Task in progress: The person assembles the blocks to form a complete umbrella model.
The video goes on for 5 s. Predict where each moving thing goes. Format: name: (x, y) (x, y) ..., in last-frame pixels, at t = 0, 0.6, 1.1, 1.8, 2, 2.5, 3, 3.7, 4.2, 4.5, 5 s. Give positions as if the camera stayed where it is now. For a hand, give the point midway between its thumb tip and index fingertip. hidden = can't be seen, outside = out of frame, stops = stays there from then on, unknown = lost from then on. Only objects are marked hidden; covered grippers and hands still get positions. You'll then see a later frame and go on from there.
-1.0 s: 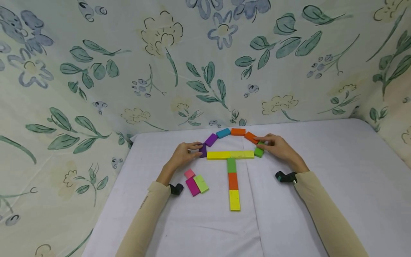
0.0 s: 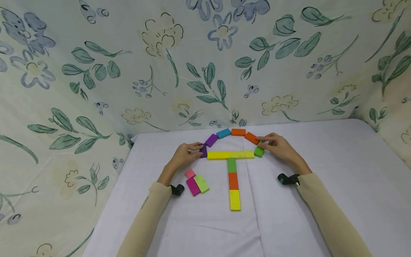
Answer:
light green block: (202, 184) (202, 184) (202, 184) (202, 184) (202, 184) (202, 183) (204, 182) (204, 182) (212, 194) (221, 210) (226, 217)
left hand: (206, 150) (205, 149) (199, 172) (206, 185) (206, 186) (204, 181) (206, 181) (207, 182) (215, 196) (225, 211) (230, 219)

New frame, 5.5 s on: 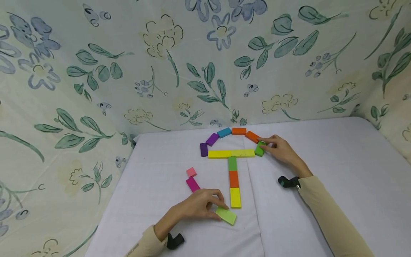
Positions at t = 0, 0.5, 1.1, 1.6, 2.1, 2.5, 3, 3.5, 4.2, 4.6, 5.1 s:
magenta block: (193, 184) (193, 184) (193, 184) (193, 184) (193, 184) (194, 186) (195, 187) (197, 189) (209, 199) (211, 201) (212, 201)
left hand: (228, 217) (231, 215) (228, 213) (226, 209) (203, 190) (196, 185) (197, 187) (199, 190) (213, 200) (215, 201) (215, 202)

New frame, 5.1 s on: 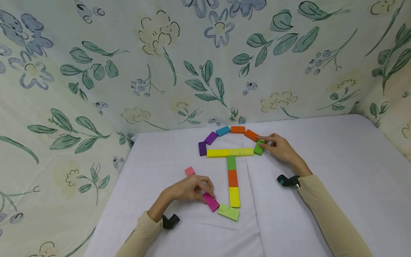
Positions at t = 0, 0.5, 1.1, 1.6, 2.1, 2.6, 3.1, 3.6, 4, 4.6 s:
small pink block: (189, 171) (189, 172) (189, 172) (190, 172) (193, 174) (200, 180) (202, 184) stops
left hand: (214, 202) (202, 183) (192, 175) (193, 173) (195, 174) (202, 181) (204, 185) stops

